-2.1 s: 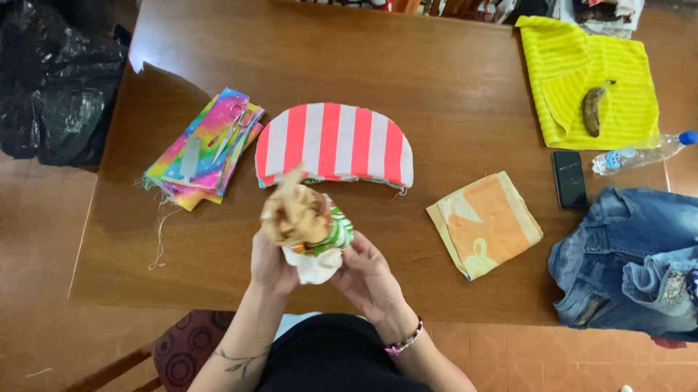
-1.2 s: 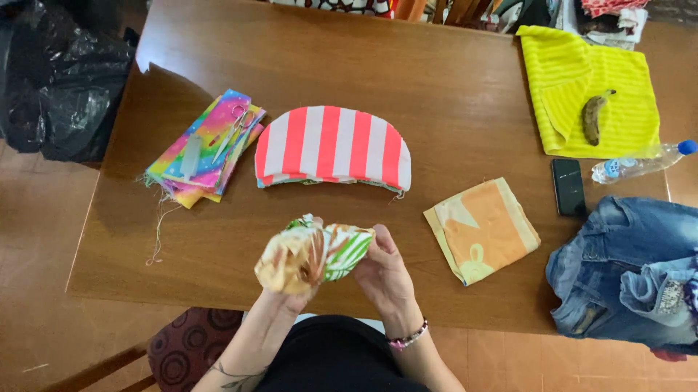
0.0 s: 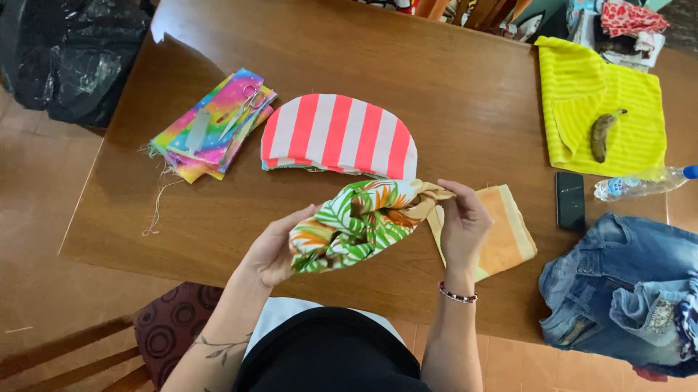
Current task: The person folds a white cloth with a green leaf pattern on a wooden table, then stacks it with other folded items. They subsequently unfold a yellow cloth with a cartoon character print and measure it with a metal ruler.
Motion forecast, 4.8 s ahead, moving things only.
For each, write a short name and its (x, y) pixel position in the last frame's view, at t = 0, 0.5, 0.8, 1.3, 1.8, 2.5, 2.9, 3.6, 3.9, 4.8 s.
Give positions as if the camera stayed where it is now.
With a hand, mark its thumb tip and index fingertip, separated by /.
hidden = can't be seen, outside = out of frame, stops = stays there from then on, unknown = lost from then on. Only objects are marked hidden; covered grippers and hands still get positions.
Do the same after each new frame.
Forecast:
white cloth with green leaf pattern: (360, 223) (361, 207) (370, 217) (356, 211) (311, 204) (329, 211) (329, 220) (339, 241) (350, 232) (327, 242)
left hand: (318, 205)/(340, 208) (323, 228)/(317, 208) (330, 241)/(324, 233) (284, 212)/(289, 212) (180, 190)/(188, 185) (243, 196)/(240, 190) (222, 194)/(228, 202) (279, 221)/(272, 215) (360, 255)/(359, 217) (314, 197)/(325, 207)
right hand: (442, 190)/(440, 180) (435, 204)/(434, 193) (442, 204)/(440, 196) (425, 210)/(426, 199) (418, 218)/(421, 208) (419, 215)/(418, 211) (442, 207)/(427, 213) (416, 219)/(433, 218) (367, 242)/(377, 227) (357, 227)/(371, 219)

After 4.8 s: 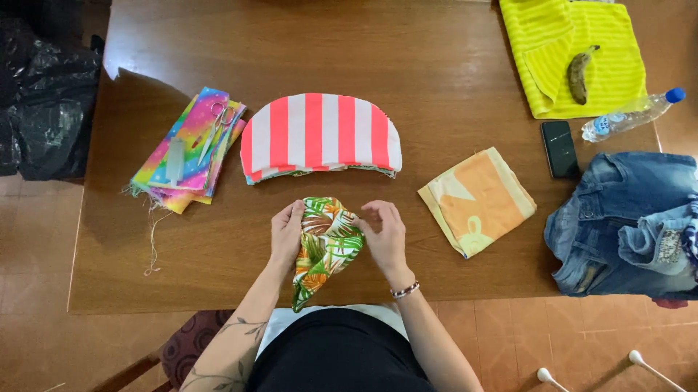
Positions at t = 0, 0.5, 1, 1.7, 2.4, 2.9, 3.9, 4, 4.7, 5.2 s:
white cloth with green leaf pattern: (324, 242) (314, 217) (321, 233) (336, 255) (317, 259) (333, 259) (324, 264) (330, 262) (350, 231) (335, 222)
left hand: (302, 201)/(316, 208) (291, 197)/(297, 202) (279, 191)/(287, 201) (326, 219)/(317, 225) (287, 201)/(299, 217) (319, 256)/(322, 239) (316, 257)/(319, 240) (322, 267)/(324, 247) (314, 236)/(310, 232) (280, 223)/(282, 220)
right hand: (351, 221)/(364, 209) (327, 232)/(339, 212) (368, 213)/(373, 210) (353, 209)/(373, 199) (323, 240)/(329, 230) (348, 224)/(346, 227) (357, 230)/(374, 217) (365, 228)/(383, 219) (406, 194)/(422, 207) (396, 201)/(393, 204)

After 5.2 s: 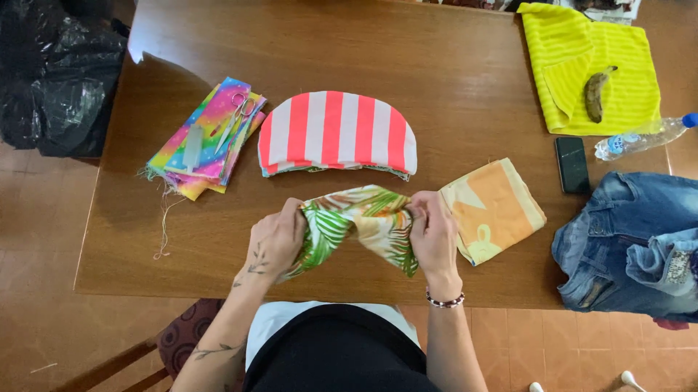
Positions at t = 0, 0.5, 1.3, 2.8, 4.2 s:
white cloth with green leaf pattern: (354, 218) (344, 219) (350, 228) (342, 247) (314, 251)
left hand: (298, 216)/(300, 213) (297, 218)/(306, 206) (304, 240)/(295, 225) (304, 235)/(304, 239) (292, 209)/(294, 214)
right hand: (416, 202)/(414, 204) (394, 204)/(402, 210) (416, 213)/(416, 222) (355, 213)/(351, 204) (311, 223)/(316, 211)

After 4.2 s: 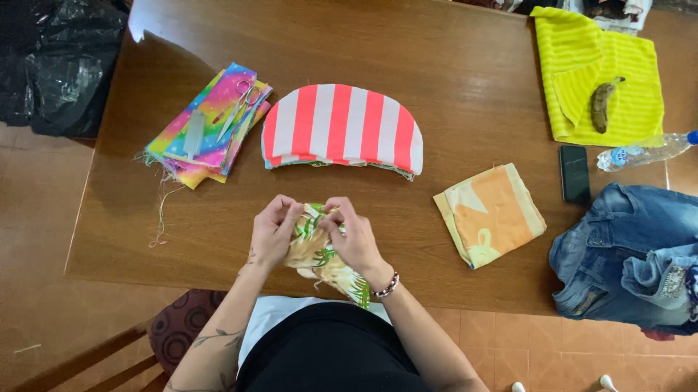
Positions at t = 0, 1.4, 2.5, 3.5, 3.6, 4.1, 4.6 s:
white cloth with green leaf pattern: (320, 249) (335, 245) (334, 200) (344, 210) (360, 191) (361, 211) (357, 211)
left hand: (299, 204)/(300, 210) (307, 220)/(304, 203) (316, 189)/(315, 184) (339, 206)/(333, 198) (320, 195)/(315, 191) (289, 188)/(289, 188) (322, 203)/(313, 214)
right hand: (319, 221)/(325, 208) (346, 218)/(345, 216) (339, 207)/(354, 210) (358, 198)/(345, 206) (385, 198)/(378, 200) (391, 217)/(390, 214) (377, 225)/(378, 221)

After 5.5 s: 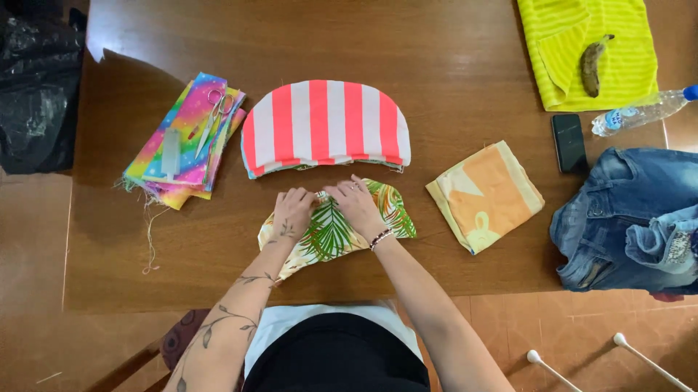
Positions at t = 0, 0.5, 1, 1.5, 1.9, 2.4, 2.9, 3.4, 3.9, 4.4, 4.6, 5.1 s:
white cloth with green leaf pattern: (333, 228) (330, 235) (330, 236) (334, 244) (337, 258) (327, 264) (324, 256) (323, 244) (327, 233) (323, 232) (325, 232) (316, 235)
left hand: (315, 208)/(314, 201) (321, 215)/(314, 216) (323, 212)/(320, 208) (325, 221)/(320, 216) (336, 223)/(335, 223) (323, 220)/(320, 220) (310, 220)/(302, 224) (294, 217)/(290, 210) (301, 205)/(293, 183) (301, 238)/(290, 207) (303, 243)/(283, 205) (356, 206)/(354, 187)
right hand: (334, 205)/(326, 189) (337, 212)/(340, 203) (333, 216)/(339, 205) (343, 217)/(338, 217) (343, 222)/(342, 224) (341, 228)/(351, 221) (355, 214)/(357, 220) (364, 210)/(366, 206) (341, 210)/(338, 206) (365, 230)/(374, 203) (377, 230)/(388, 205) (372, 224)/(381, 208)

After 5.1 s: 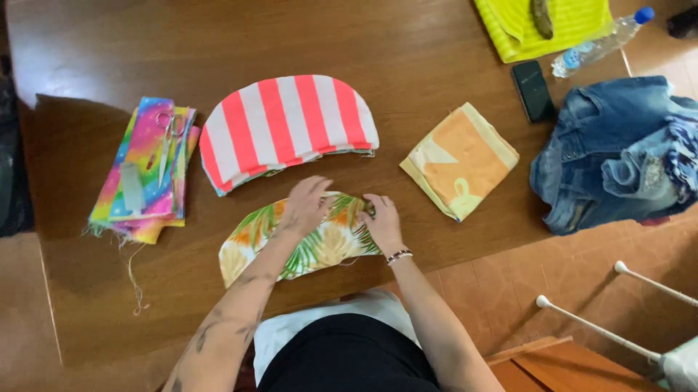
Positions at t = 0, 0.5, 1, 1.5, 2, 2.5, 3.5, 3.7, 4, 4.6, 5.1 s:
white cloth with green leaf pattern: (304, 237) (314, 252) (311, 256) (307, 251) (305, 250) (305, 248) (305, 250) (308, 249) (308, 244) (322, 236) (339, 224)
left hand: (337, 200)/(332, 182) (344, 210)/(349, 202) (335, 210)/(336, 209) (333, 199)/(340, 197) (336, 204)/(340, 205) (332, 197)/(338, 200) (355, 215)/(356, 210) (359, 212)/(360, 211) (356, 201)/(357, 198) (337, 193)/(316, 200) (321, 193)/(329, 179)
right hand: (358, 214)/(363, 196) (361, 207)/(359, 204) (356, 212)/(357, 207) (363, 217)/(368, 205) (366, 216)/(365, 210) (361, 224)/(367, 207) (365, 216)/(362, 203) (363, 221)/(371, 204) (362, 221)/(366, 203) (395, 207)/(389, 213) (401, 209)/(415, 189)

